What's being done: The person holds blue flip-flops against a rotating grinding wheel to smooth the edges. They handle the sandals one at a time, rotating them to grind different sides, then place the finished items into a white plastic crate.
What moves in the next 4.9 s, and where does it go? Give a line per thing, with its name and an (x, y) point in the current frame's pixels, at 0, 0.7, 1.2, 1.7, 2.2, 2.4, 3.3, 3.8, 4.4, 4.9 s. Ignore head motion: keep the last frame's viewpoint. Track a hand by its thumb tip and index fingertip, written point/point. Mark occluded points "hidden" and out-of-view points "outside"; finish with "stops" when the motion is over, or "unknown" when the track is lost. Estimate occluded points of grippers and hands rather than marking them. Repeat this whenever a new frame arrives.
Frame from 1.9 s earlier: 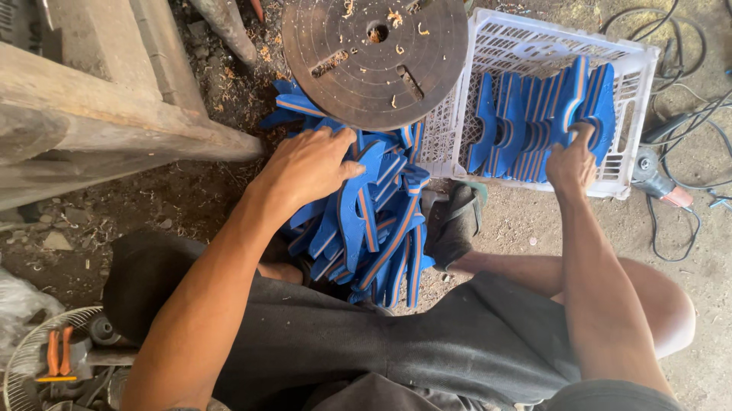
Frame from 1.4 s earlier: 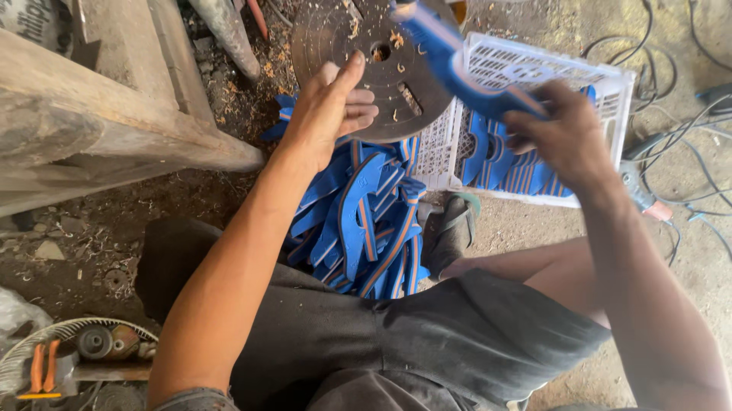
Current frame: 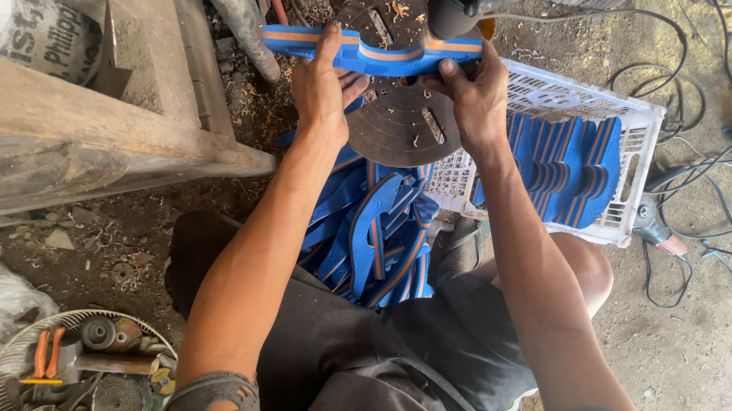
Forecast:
blue foam piece with orange stripe: (377, 57) (377, 57) (377, 56) (377, 53) (377, 53) (378, 52) (342, 60) stops
left hand: (332, 29)/(339, 39) (330, 29)/(338, 35) (330, 24)/(342, 38) (324, 18)/(336, 25) (327, 16)/(340, 30) (329, 21)/(344, 36) (299, 31)/(312, 35) (300, 32)/(305, 29) (300, 33)/(293, 20) (299, 24)/(302, 30)
right hand: (444, 58)/(448, 42) (442, 57)/(447, 41) (443, 57)/(450, 43) (444, 57)/(450, 44) (446, 58)/(453, 42) (446, 59)/(452, 44) (417, 65)/(415, 64) (419, 64)/(417, 62) (423, 63)/(420, 64) (427, 61)/(426, 70)

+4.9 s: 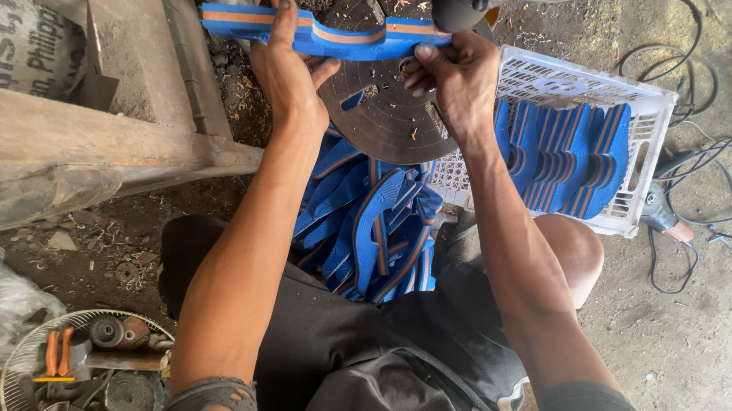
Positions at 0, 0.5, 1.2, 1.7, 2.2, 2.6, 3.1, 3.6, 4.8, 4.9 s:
blue foam piece with orange stripe: (336, 41) (338, 41) (330, 65) (367, 165) (401, 76) (398, 55) stops
left hand: (284, 7)/(290, 13) (285, 4)/(291, 16) (315, 30)/(283, 18) (396, 153)/(388, 129) (335, 48)/(339, 49) (331, 26)/(332, 31) (323, 27)/(329, 31) (324, 30)/(325, 30) (323, 27)/(325, 19) (324, 23)/(328, 20)
right hand: (424, 43)/(423, 54) (423, 45)/(425, 45) (394, 117)/(395, 90) (423, 150)/(430, 82) (462, 80)/(483, 66) (465, 53)/(483, 41) (462, 46)/(475, 38) (461, 49)/(477, 39) (463, 57)/(482, 51) (464, 55)/(483, 51)

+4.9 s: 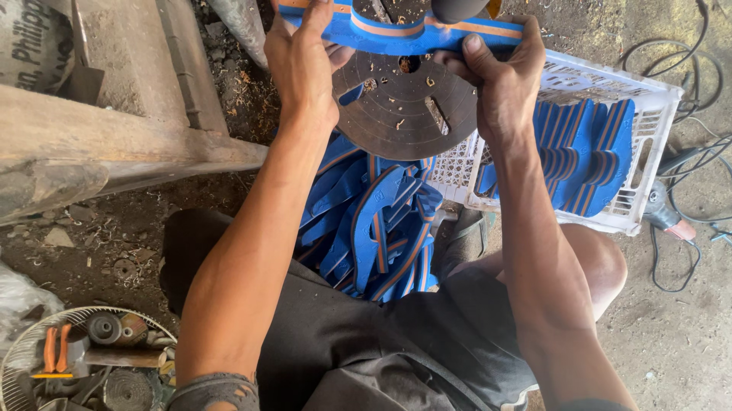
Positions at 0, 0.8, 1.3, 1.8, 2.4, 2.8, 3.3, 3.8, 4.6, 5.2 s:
blue foam piece with orange stripe: (396, 37) (397, 39) (354, 49) (332, 44) (333, 43) (332, 44) (332, 41) (332, 40) (330, 53) (393, 210)
left hand: outside outside (292, 13)/(280, 7) (261, 11)/(269, 9) (261, 8)/(278, 5) (263, 12)/(269, 10) (257, 4)/(267, 8) (257, 8)/(253, 13) (268, 12)/(237, 13) (420, 226)/(405, 176)
right hand: (468, 32)/(488, 28) (470, 38)/(485, 28) (435, 58)/(439, 33) (424, 46)/(421, 38) (426, 45)/(428, 46) (429, 43)/(428, 43) (431, 42)/(430, 42) (432, 38)/(431, 34) (412, 78)/(412, 52) (508, 171)/(513, 173)

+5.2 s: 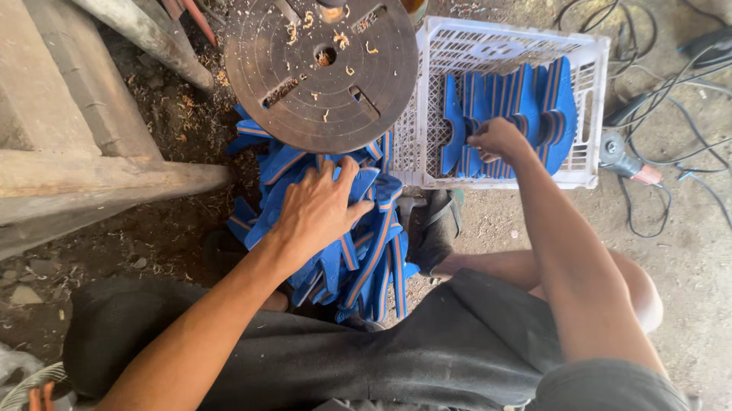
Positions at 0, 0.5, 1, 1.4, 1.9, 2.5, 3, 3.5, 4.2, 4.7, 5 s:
blue foam piece with orange stripe: (343, 194) (331, 198) (330, 203) stops
blue foam piece with orange stripe: (476, 116) (472, 120) (519, 86) (358, 91) (306, 50) (297, 44) (294, 41) (289, 37) (285, 30) stops
left hand: (370, 205)/(347, 158) (359, 197)/(342, 158) (389, 239)/(373, 207) (283, 52)/(284, 69) (238, 21)/(261, 24) (227, 12)/(254, 17) (223, 13)/(247, 13) (215, 7)/(238, 5) outside outside outside/(237, 6)
right hand: (463, 140)/(469, 141) (447, 160)/(466, 134) (523, 91)/(533, 94) (414, 112)/(416, 89) (361, 51)/(381, 21) (358, 35)/(363, 15) (356, 30)/(362, 11) (356, 26)/(361, 6) (357, 23)/outside (357, 18)/outside (357, 18)/outside

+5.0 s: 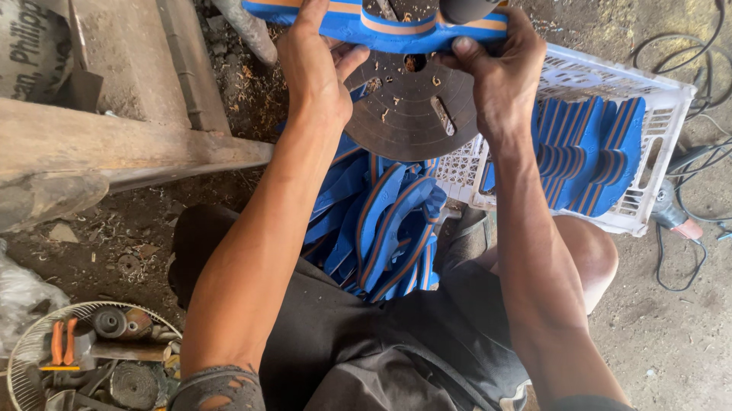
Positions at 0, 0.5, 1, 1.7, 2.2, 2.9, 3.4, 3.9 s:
blue foam piece with orange stripe: (383, 32) (379, 34) (350, 37) (340, 36) (340, 37) (338, 32) stops
left hand: outside/(341, 4) outside/(335, 1) outside/(313, 2) outside/(306, 1) outside/(301, 1) outside outside outside
right hand: (458, 39)/(470, 14) (450, 45)/(458, 24) (435, 42)/(430, 32) (430, 39)/(426, 39) (430, 39)/(425, 39) (432, 33)/(429, 43) (432, 31)/(430, 41) (416, 42)/(423, 30)

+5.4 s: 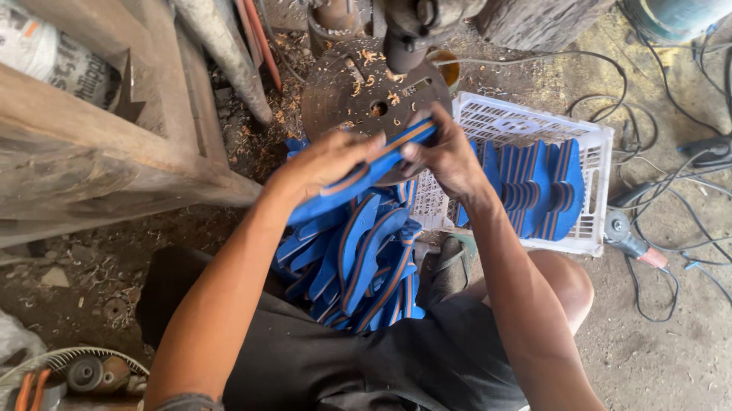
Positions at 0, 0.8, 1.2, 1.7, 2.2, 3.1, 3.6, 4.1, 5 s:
blue foam piece with orange stripe: (357, 177) (372, 102) (369, 96) (370, 96) (370, 95) (371, 95) (372, 95) (341, 106) (321, 100)
left hand: (375, 139)/(375, 155) (317, 81)/(320, 87) (312, 71)/(320, 80) (310, 72)/(318, 79) (308, 71)/(315, 77) (307, 69)/(313, 72) (309, 69)/(313, 71) (289, 77)/(285, 77) (265, 74)/(268, 74)
right hand: (399, 149)/(409, 124) (422, 97)/(440, 88) (418, 92)/(438, 82) (419, 90)/(439, 81) (418, 91)/(440, 82) (421, 90)/(444, 84) (423, 94)/(444, 87) (399, 109)/(410, 90) (394, 99)/(397, 98)

